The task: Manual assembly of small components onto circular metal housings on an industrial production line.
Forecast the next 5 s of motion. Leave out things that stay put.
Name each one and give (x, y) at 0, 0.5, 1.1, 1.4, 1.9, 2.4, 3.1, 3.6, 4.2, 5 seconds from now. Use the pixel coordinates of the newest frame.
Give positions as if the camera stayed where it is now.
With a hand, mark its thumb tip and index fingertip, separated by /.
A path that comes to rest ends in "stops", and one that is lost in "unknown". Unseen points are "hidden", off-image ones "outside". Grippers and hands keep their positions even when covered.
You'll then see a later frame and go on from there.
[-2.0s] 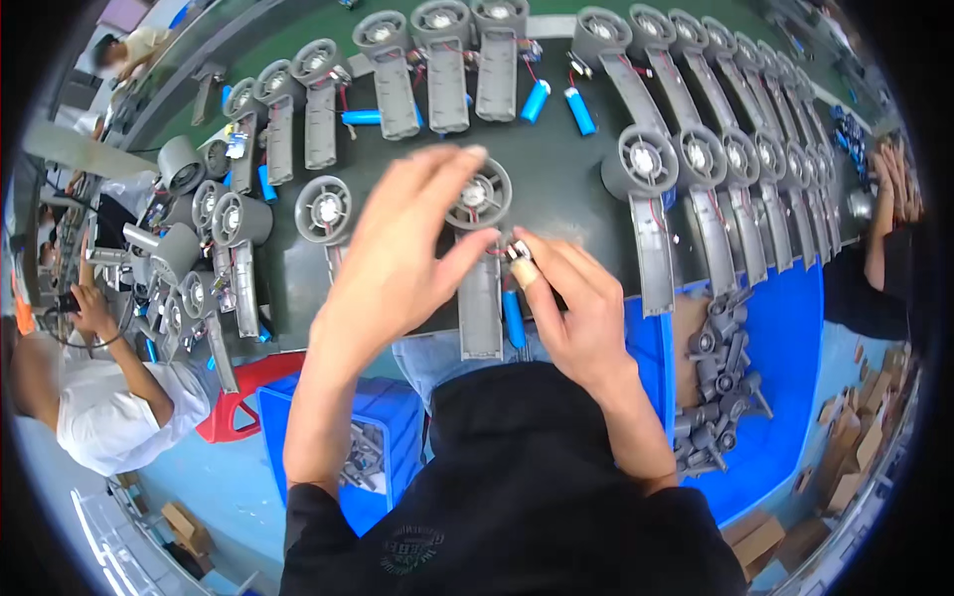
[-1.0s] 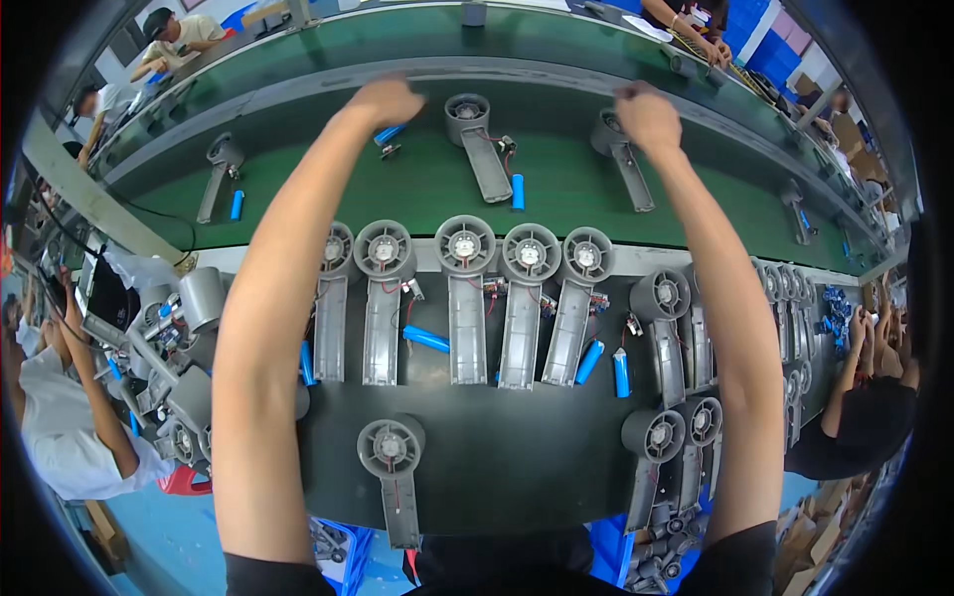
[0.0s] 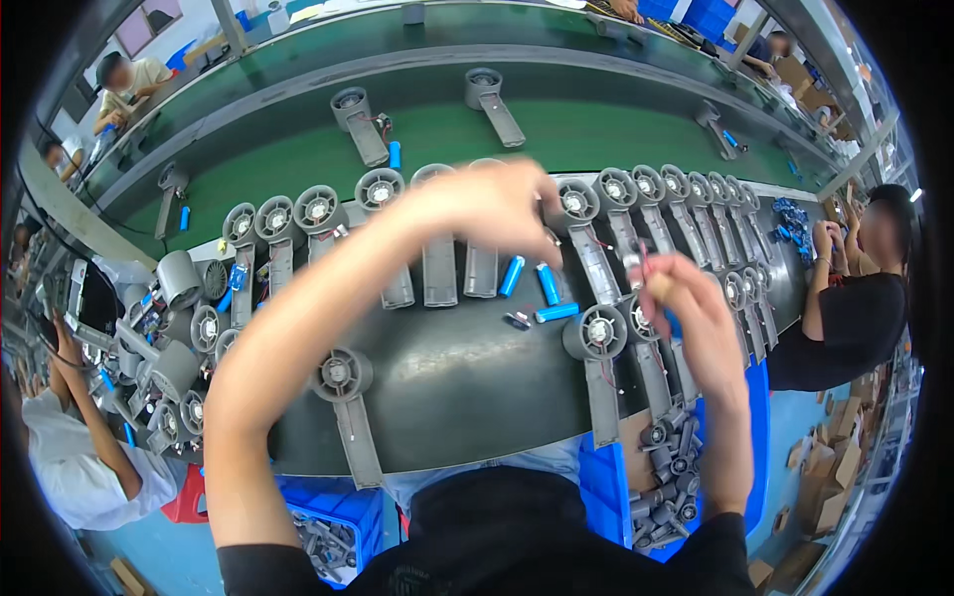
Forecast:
grey fan housing with handle: (492, 104) (485, 108) (458, 394) stops
blue battery with circuit board: (669, 317) (616, 457) (561, 469) (538, 480) (510, 452) (516, 454) (523, 461) (517, 452) (506, 451) (501, 410)
left hand: (547, 251)/(538, 213) (489, 75)/(452, 46) (469, 389)/(463, 334) (507, 443)/(510, 424) (431, 438)/(432, 423) (467, 413)/(465, 391) (477, 410)/(480, 400) (478, 407)/(479, 398) (482, 413)/(486, 406) (477, 416)/(485, 405)
right hand: (651, 283)/(632, 279) (608, 436)/(602, 452) (561, 422)/(539, 442) (536, 446)/(523, 451) (530, 437)/(522, 415) (525, 409)/(507, 389) (498, 397)/(486, 394) (509, 411)/(510, 370) (499, 417)/(501, 381) (489, 416)/(499, 389)

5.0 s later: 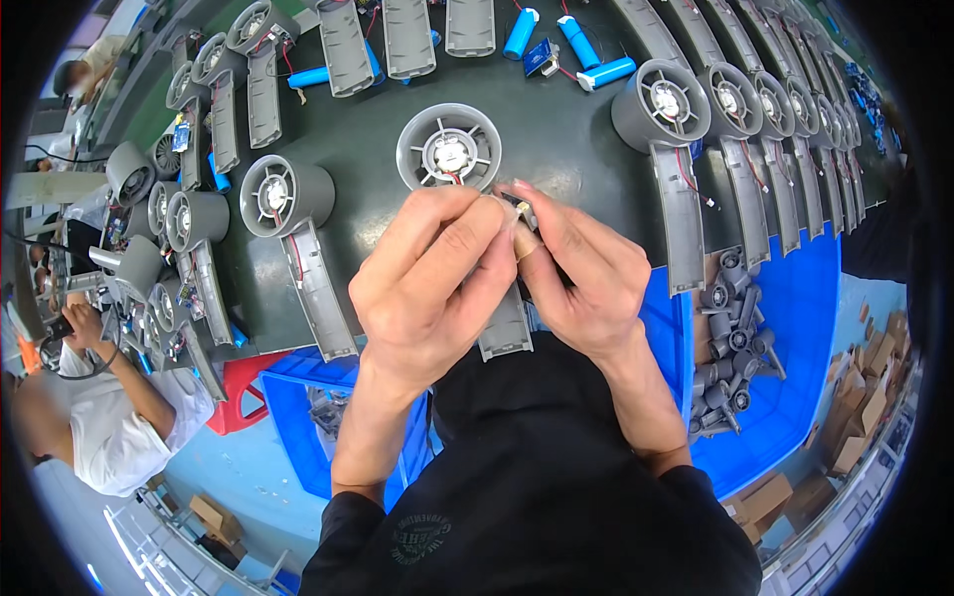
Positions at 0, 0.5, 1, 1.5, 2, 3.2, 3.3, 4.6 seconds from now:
grey fan housing with handle: (459, 191) (459, 191) (459, 191) (467, 201) outside outside outside hidden
blue battery with circuit board: (525, 216) (521, 221) (514, 219) (539, 287) outside hidden hidden hidden
grey fan housing with handle: hidden hidden hidden outside outside outside outside (432, 177)
blue battery with circuit board: hidden hidden hidden outside outside outside outside (558, 282)
left hand: (488, 228)/(494, 205) (487, 235)/(495, 207) (484, 234)/(494, 210) (477, 199)/(444, 68) outside unknown
right hand: (510, 231)/(519, 183) (516, 234)/(516, 190) (514, 233)/(510, 190) (532, 217)/(516, 167) outside unknown

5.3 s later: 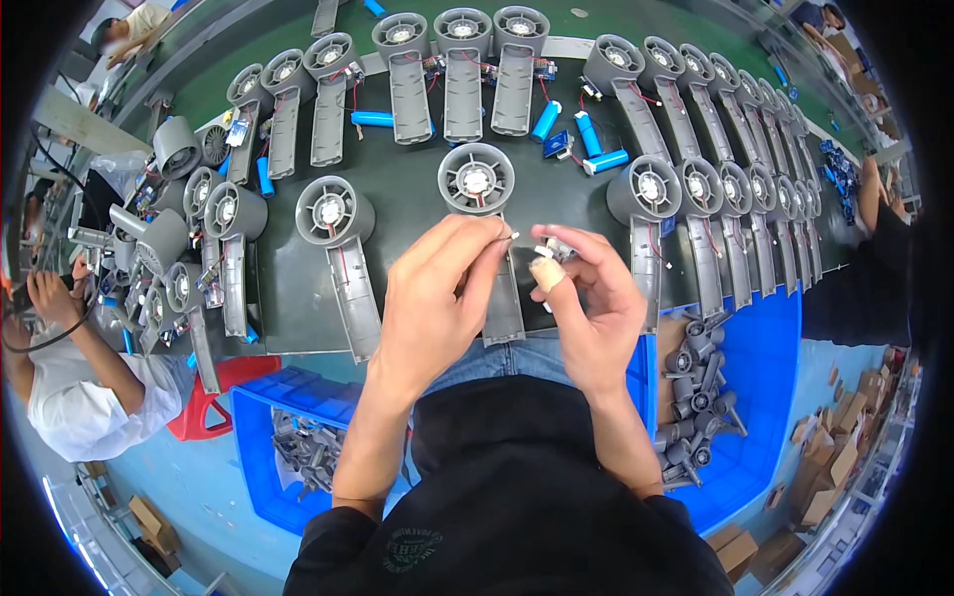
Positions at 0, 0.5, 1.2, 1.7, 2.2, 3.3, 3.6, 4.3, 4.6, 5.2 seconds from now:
blue battery with circuit board: (549, 298) (557, 238) (550, 304) (517, 292) (512, 287) (559, 330) (557, 328) (533, 331) stops
left hand: (494, 250)/(499, 232) (488, 254)/(492, 235) (479, 245)/(484, 227) (488, 250)/(495, 236) (488, 254)/(498, 241) (494, 272)/(507, 258) (490, 268)/(500, 247) (504, 272)/(510, 255) (502, 273)/(508, 261) (504, 275)/(510, 266)
right hand: (536, 269)/(544, 231) (517, 242)/(530, 205) (540, 270)/(538, 214) (525, 265)/(525, 226) (513, 268)/(523, 227) (535, 255)/(521, 262) (533, 257)/(518, 268) (530, 284)/(528, 235) (535, 286)/(533, 239) (525, 282)/(530, 241)

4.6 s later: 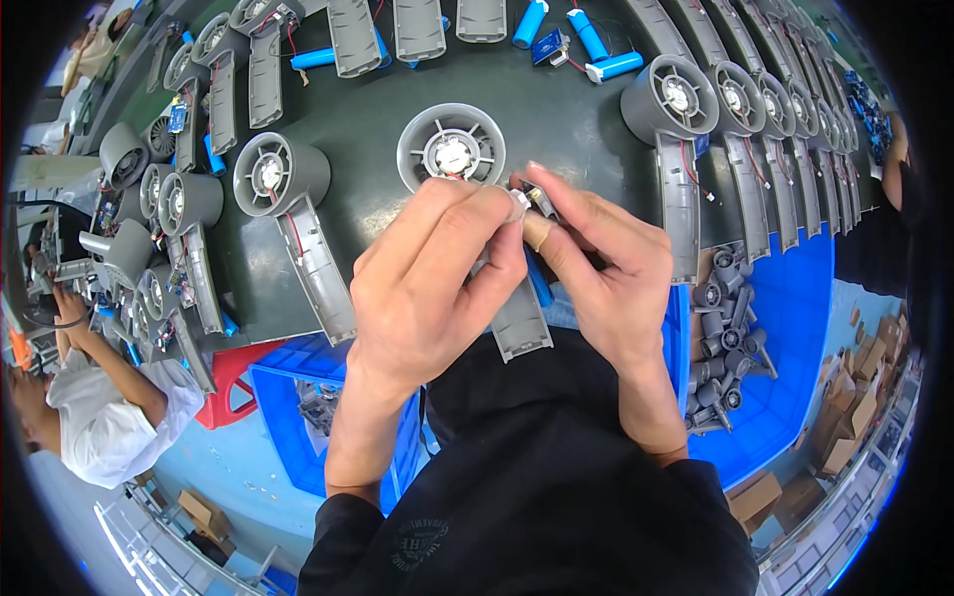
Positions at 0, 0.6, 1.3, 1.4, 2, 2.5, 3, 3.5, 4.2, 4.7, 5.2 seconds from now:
grey fan housing with handle: (464, 189) (464, 189) (464, 189) (464, 189) (464, 189) (464, 189) (464, 189) (464, 189) outside outside outside
blue battery with circuit board: (537, 279) (537, 286) (532, 203) (532, 203) (528, 210) (530, 211) (527, 213) (531, 210) outside outside outside
left hand: (493, 217)/(497, 202) (496, 219)/(500, 209) (500, 220)/(497, 194) (505, 217)/(501, 197) (498, 226)/(499, 205) (495, 228)/(495, 204) (501, 225)/(507, 202) (505, 230)/(510, 193) outside outside outside
right hand: (540, 227)/(531, 169) (527, 224)/(526, 171) (530, 220)/(529, 168) (530, 219)/(530, 169) (519, 224)/(521, 174) (511, 230)/(524, 180) (517, 223)/(522, 179) (532, 223)/(529, 177) outside outside outside

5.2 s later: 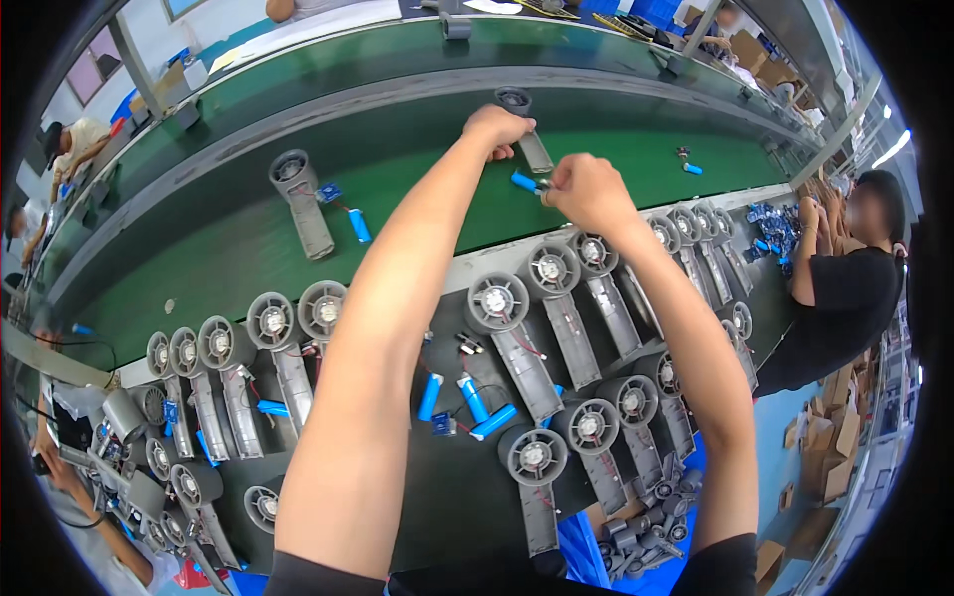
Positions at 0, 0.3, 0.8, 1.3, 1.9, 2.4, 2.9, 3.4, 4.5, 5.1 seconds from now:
grey fan housing with handle: (523, 128) (499, 116) (411, 525) (409, 539) stops
blue battery with circuit board: (525, 182) (583, 171) (543, 568) (445, 578) (443, 572) (453, 568) (457, 566) (457, 563) (450, 540) (452, 536)
left hand: (522, 130)/(509, 147) (490, 127)/(487, 144) (410, 531)/(402, 538) (444, 577)/(431, 566) (419, 572)/(426, 569) (410, 533)/(407, 525) (425, 524)/(412, 506) (424, 530)/(418, 525) (435, 533)/(436, 537) (435, 536)/(437, 535)
right hand: (546, 200)/(564, 188) (597, 197)/(608, 186) (538, 550)/(561, 532) (461, 566)/(463, 567) (474, 556)/(476, 547) (458, 546)/(456, 522) (457, 526)/(456, 508) (446, 520)/(442, 513) (451, 522)/(450, 509) (452, 521)/(451, 515)

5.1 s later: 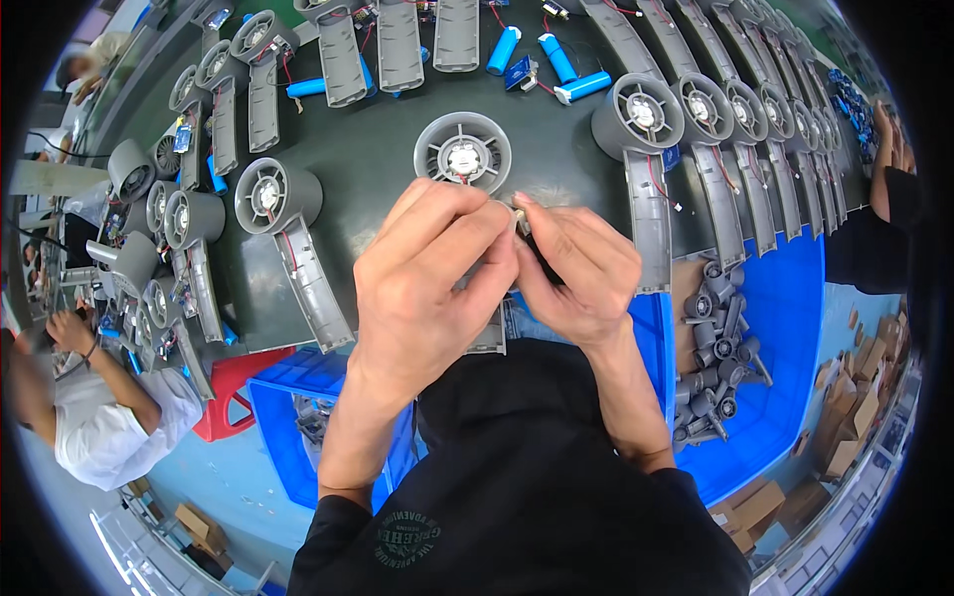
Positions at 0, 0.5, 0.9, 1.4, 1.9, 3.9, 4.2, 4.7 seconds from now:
grey fan housing with handle: (465, 194) (465, 194) (465, 194) (496, 147) outside outside outside hidden
blue battery with circuit board: (520, 222) (516, 225) (527, 297) (578, 193) outside outside outside hidden
blue battery with circuit board: hidden hidden hidden hidden hidden (549, 217) (509, 299) (528, 295)
left hand: (492, 235)/(497, 218) (493, 237)/(499, 220) (468, 212)/(466, 148) (488, 146)/outside outside (464, 235)/(496, 207) (419, 265)/(426, 231) (441, 215)/(411, 144)
right hand: (516, 235)/(521, 194) (514, 239)/(518, 199) (523, 247)/(524, 203) (560, 211)/(570, 132) outside (548, 241)/(539, 172) (527, 258)/(505, 216) (501, 208)/(491, 179)

